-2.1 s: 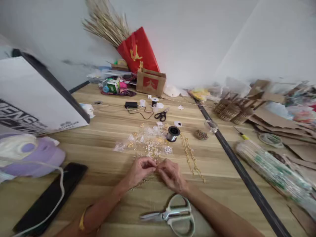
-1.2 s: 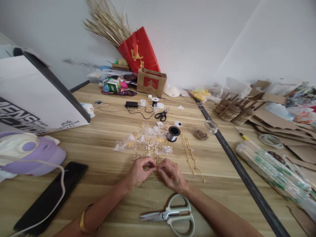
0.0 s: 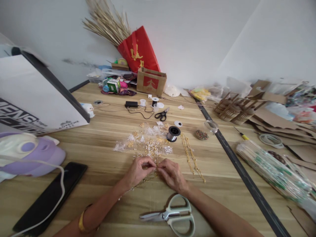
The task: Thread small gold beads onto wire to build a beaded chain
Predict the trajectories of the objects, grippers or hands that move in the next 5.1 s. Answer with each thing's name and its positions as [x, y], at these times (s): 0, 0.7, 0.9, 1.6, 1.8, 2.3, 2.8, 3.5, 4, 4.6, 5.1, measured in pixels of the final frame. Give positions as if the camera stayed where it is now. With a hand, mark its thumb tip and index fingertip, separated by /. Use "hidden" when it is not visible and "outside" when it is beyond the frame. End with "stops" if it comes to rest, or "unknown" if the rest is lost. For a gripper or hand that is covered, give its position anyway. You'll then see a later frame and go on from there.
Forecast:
gold beaded wire chain: [143, 182] [144, 181] [144, 180] [146, 177] [146, 178] [146, 177] [146, 179] stops
left hand: [155, 168]/[156, 170] [157, 168]/[155, 165] [157, 167]/[156, 165] [156, 165]/[155, 162] [156, 166]/[155, 162] [155, 167]/[156, 164] [152, 159]/[152, 159] [154, 163]/[163, 160] [156, 163]/[161, 153] [157, 165]/[163, 155] [157, 165]/[165, 158]
right hand: [159, 169]/[157, 171] [157, 171]/[156, 169] [157, 172]/[156, 169] [161, 165]/[161, 166] [167, 161]/[165, 162] [160, 168]/[157, 168] [166, 159]/[164, 162] [167, 157]/[166, 161] stops

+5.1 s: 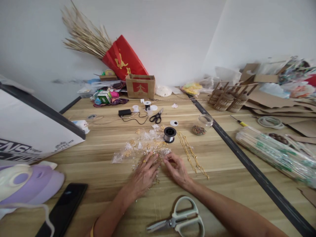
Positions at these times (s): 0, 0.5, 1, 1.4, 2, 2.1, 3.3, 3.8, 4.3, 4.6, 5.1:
left hand: [157, 171]/[164, 162] [155, 168]/[160, 171] [156, 168]/[159, 170] [156, 168]/[157, 170] [154, 164]/[157, 166] [153, 164]/[155, 166] [156, 170]/[154, 169] [156, 171]/[155, 170] stops
right hand: [165, 160]/[164, 162] [165, 160]/[164, 163] [164, 160]/[163, 163] [163, 161]/[163, 163] [163, 160]/[164, 164] [163, 161]/[163, 164] [161, 171]/[161, 173] [161, 172]/[160, 174] stops

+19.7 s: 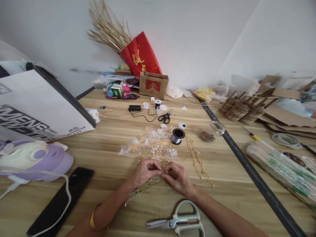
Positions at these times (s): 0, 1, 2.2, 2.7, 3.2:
left hand: [163, 174]/[162, 172] [163, 169]/[161, 170] [161, 169]/[162, 172] [161, 169]/[162, 172] [156, 166]/[160, 169]
right hand: [162, 175]/[165, 174] [181, 161]/[175, 167] [165, 172]/[163, 173] [164, 172]/[162, 172] [168, 169]/[167, 172]

